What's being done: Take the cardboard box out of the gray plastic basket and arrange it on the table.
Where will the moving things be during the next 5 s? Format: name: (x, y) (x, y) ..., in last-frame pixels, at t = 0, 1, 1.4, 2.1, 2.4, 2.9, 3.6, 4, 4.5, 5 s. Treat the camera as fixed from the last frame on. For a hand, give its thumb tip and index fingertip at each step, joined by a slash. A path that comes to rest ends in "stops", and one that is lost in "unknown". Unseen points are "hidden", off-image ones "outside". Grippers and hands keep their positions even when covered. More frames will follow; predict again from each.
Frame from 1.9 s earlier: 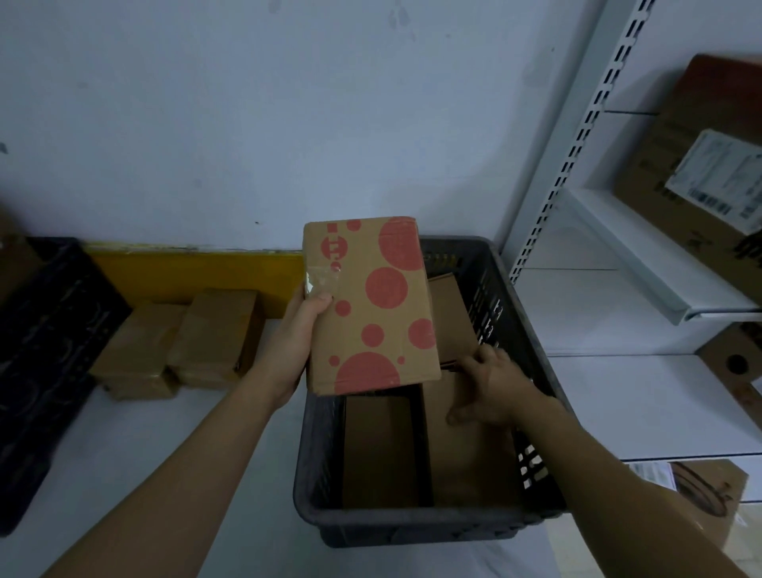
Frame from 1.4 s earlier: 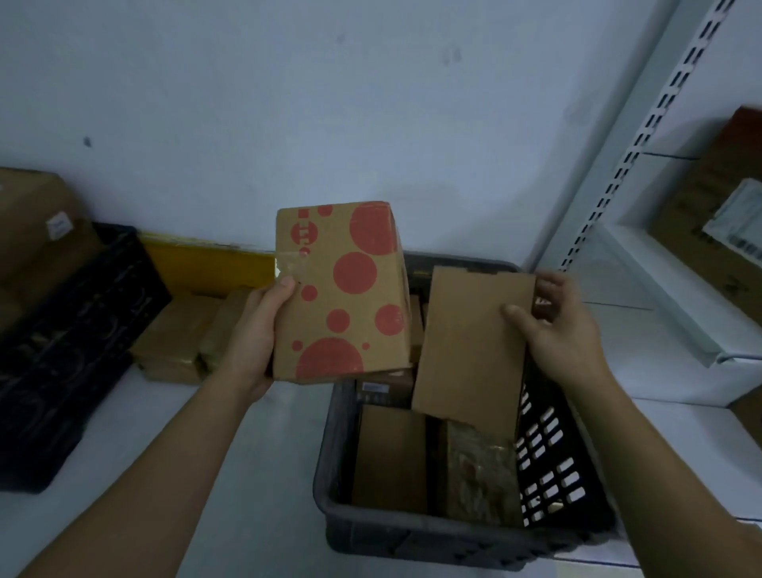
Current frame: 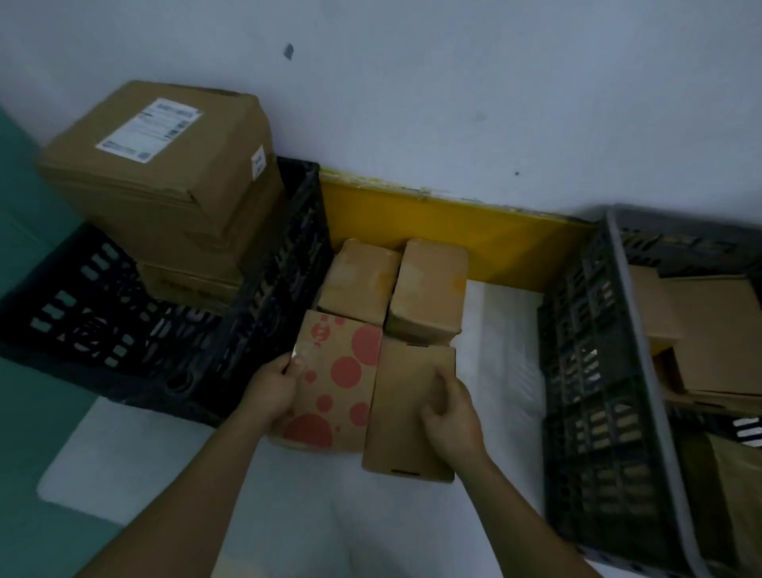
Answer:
red polka-dot cardboard box: (330, 381) (326, 376) (310, 370) stops
flat brown cardboard box: (712, 336) (712, 336) (712, 336) (712, 336) (712, 336) (705, 334) outside (722, 263) (703, 268) (681, 260)
flat brown cardboard box: hidden hidden hidden hidden hidden hidden (758, 393) (681, 365) (697, 347) outside
left hand: (300, 355)/(306, 359) (334, 373)/(319, 333) (390, 355)/(376, 316) (720, 383)/(684, 309) (739, 394)/(707, 330) (714, 375)/(679, 325) outside/(706, 302) (708, 289)/(670, 263) (681, 294)/(647, 267) (654, 287)/(626, 261)
right hand: (427, 404)/(441, 368) (402, 426)/(441, 384) (447, 409)/(481, 371) (760, 423)/outside (748, 408)/outside (711, 389)/(759, 387) outside (721, 379)/(715, 377) (732, 371)/(730, 371) outside

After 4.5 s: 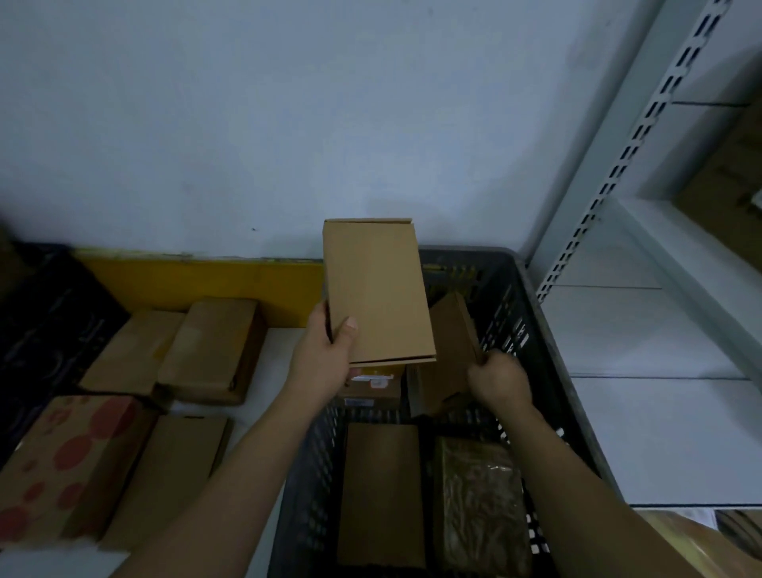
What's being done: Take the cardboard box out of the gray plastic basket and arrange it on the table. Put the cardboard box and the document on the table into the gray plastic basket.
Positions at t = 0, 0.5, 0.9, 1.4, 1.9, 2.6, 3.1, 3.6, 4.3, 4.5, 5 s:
flat brown cardboard box: (379, 292) (347, 289) (210, 322) (112, 454) (174, 478) (185, 471) (166, 475) stops
flat brown cardboard box: (446, 355) (468, 277) (333, 286) (199, 415) (268, 477) (271, 469) (246, 469) stops
white paper envelope: hidden (418, 375) (418, 375) (418, 375) (418, 375) (418, 375) (418, 375) (418, 375) (430, 368) (438, 347) (380, 286)
left hand: (350, 319)/(336, 298) (307, 319)/(298, 298) (144, 364)/(142, 342) (36, 489)/(33, 462) (120, 504)/(118, 468) (173, 525)/(160, 487) (186, 452)/(172, 402) (288, 376)/(272, 319) (374, 390)/(358, 344) (381, 382)/(366, 339) (351, 310)/(343, 284)
right hand: (471, 371)/(480, 371) (512, 319)/(517, 289) (385, 327)/(396, 285) (246, 467)/(266, 406) (283, 519)/(302, 481) (270, 523)/(296, 487) (238, 508)/(264, 450) (373, 380)/(409, 340) (453, 385)/(456, 380) (480, 369)/(476, 356) (464, 326)/(459, 316)

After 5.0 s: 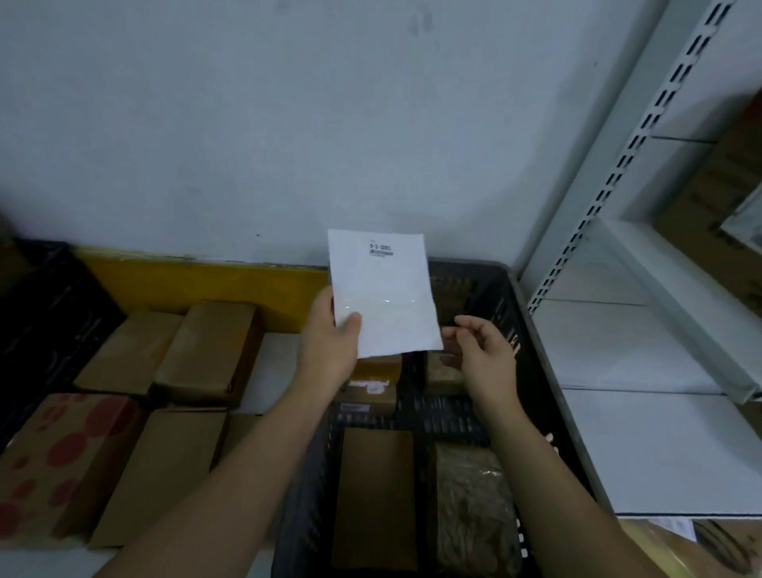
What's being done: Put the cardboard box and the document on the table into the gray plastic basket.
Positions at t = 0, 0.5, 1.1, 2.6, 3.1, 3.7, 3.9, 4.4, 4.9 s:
white paper envelope: (382, 293) (257, 312) (226, 352) (196, 383) (246, 446) (236, 458) stops
small box with yellow tape: (376, 367) (372, 332) (365, 272) (281, 340) stops
left hand: (353, 315)/(347, 291) (221, 342)/(211, 321) (177, 379)/(177, 352) (155, 400)/(156, 382) (224, 461)/(230, 425) (239, 475)/(237, 433) (257, 436)/(254, 397) (387, 420)/(375, 366) (382, 449)/(371, 402)
right hand: (460, 334)/(455, 325) (342, 370)/(384, 343) (337, 317)/(391, 280) (268, 355)/(300, 336) (253, 341)/(286, 316) (279, 382)/(318, 347) (347, 396)/(384, 361) (447, 460)/(461, 411) (449, 495)/(447, 440)

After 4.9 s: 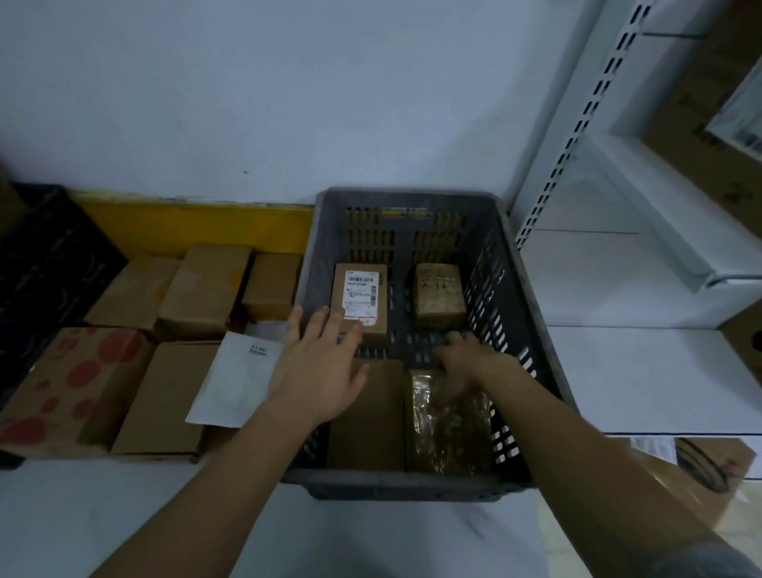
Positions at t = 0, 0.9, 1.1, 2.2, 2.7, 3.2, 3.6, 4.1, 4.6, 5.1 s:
shiny tape-wrapped parcel: (450, 422) (414, 313) (394, 280) (286, 244) (137, 268) (89, 348) (152, 367) (146, 375) stops
flat brown cardboard box: (367, 417) (367, 417) (367, 417) (365, 400) (360, 256) (177, 281) (204, 302) (177, 273) (132, 274) (125, 279)
left hand: (368, 364)/(358, 325) (396, 306)/(380, 274) (378, 273)/(359, 240) (254, 241)/(269, 253) (104, 278)/(126, 280) (54, 327)/(93, 338) (134, 352)/(147, 357) (123, 346)/(113, 332) (63, 298)/(46, 265) (59, 292)/(58, 266)
right hand: (434, 410)/(436, 367) (428, 272)/(429, 259) (459, 204)/(446, 208) (370, 373)/(380, 338) (402, 218)/(425, 190) (247, 252)/(265, 212) (258, 275)/(277, 244) (225, 248)/(242, 221) (179, 268)/(172, 236) (133, 296)/(154, 277)

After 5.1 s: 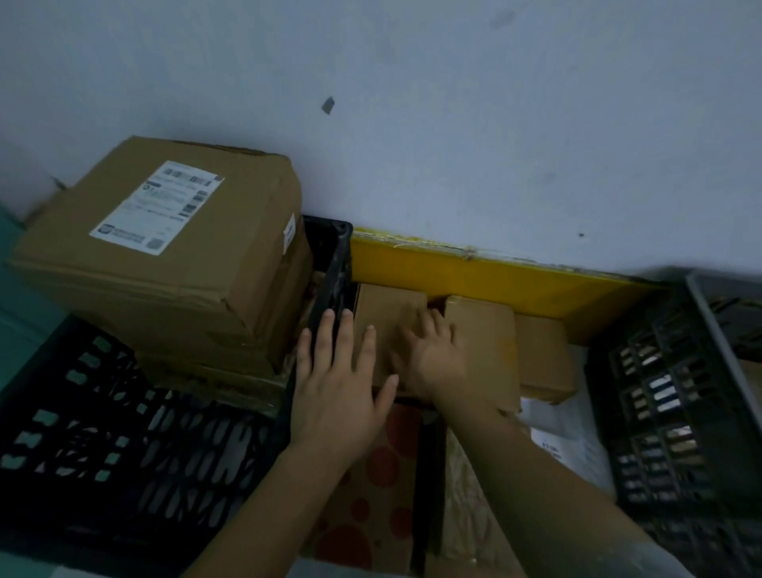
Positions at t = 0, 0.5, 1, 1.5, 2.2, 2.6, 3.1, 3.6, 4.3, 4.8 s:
small taped box with handwriting: outside outside outside outside (745, 393) outside outside (603, 359) (482, 320) (489, 331)
left hand: (393, 377)/(365, 331) (430, 349)/(400, 300) (700, 393)/(643, 324) outside outside outside (743, 420)/(677, 357) (504, 436)/(459, 375) (455, 419)/(421, 373) (475, 469)/(448, 408)
right hand: (393, 355)/(401, 327) (436, 365)/(452, 325) (753, 395)/(754, 346) outside (706, 425)/(754, 399) outside outside (577, 400)/(626, 348) (456, 349)/(489, 315) (521, 452)/(556, 415)

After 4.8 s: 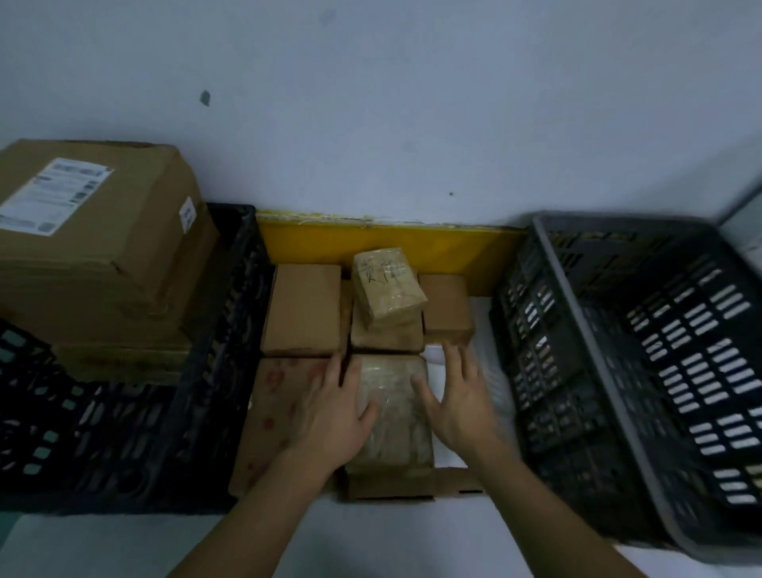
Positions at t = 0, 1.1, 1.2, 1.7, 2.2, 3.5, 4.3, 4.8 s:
shiny tape-wrapped parcel: (389, 412) (409, 400) (402, 410) (377, 401) (396, 375) (757, 310) (612, 312) (594, 314)
left hand: (378, 396)/(355, 352) (403, 415)/(399, 401) (391, 426)/(381, 396) (395, 435)/(349, 393) (360, 394)/(357, 357) (681, 360)/(630, 299) (621, 331)/(581, 280) (609, 331)/(567, 278)
right hand: (416, 377)/(447, 345) (402, 471)/(427, 415) (411, 466)/(432, 414) (396, 464)/(386, 430) (427, 408)/(429, 377) outside (642, 326)/(655, 299) (586, 341)/(609, 308)

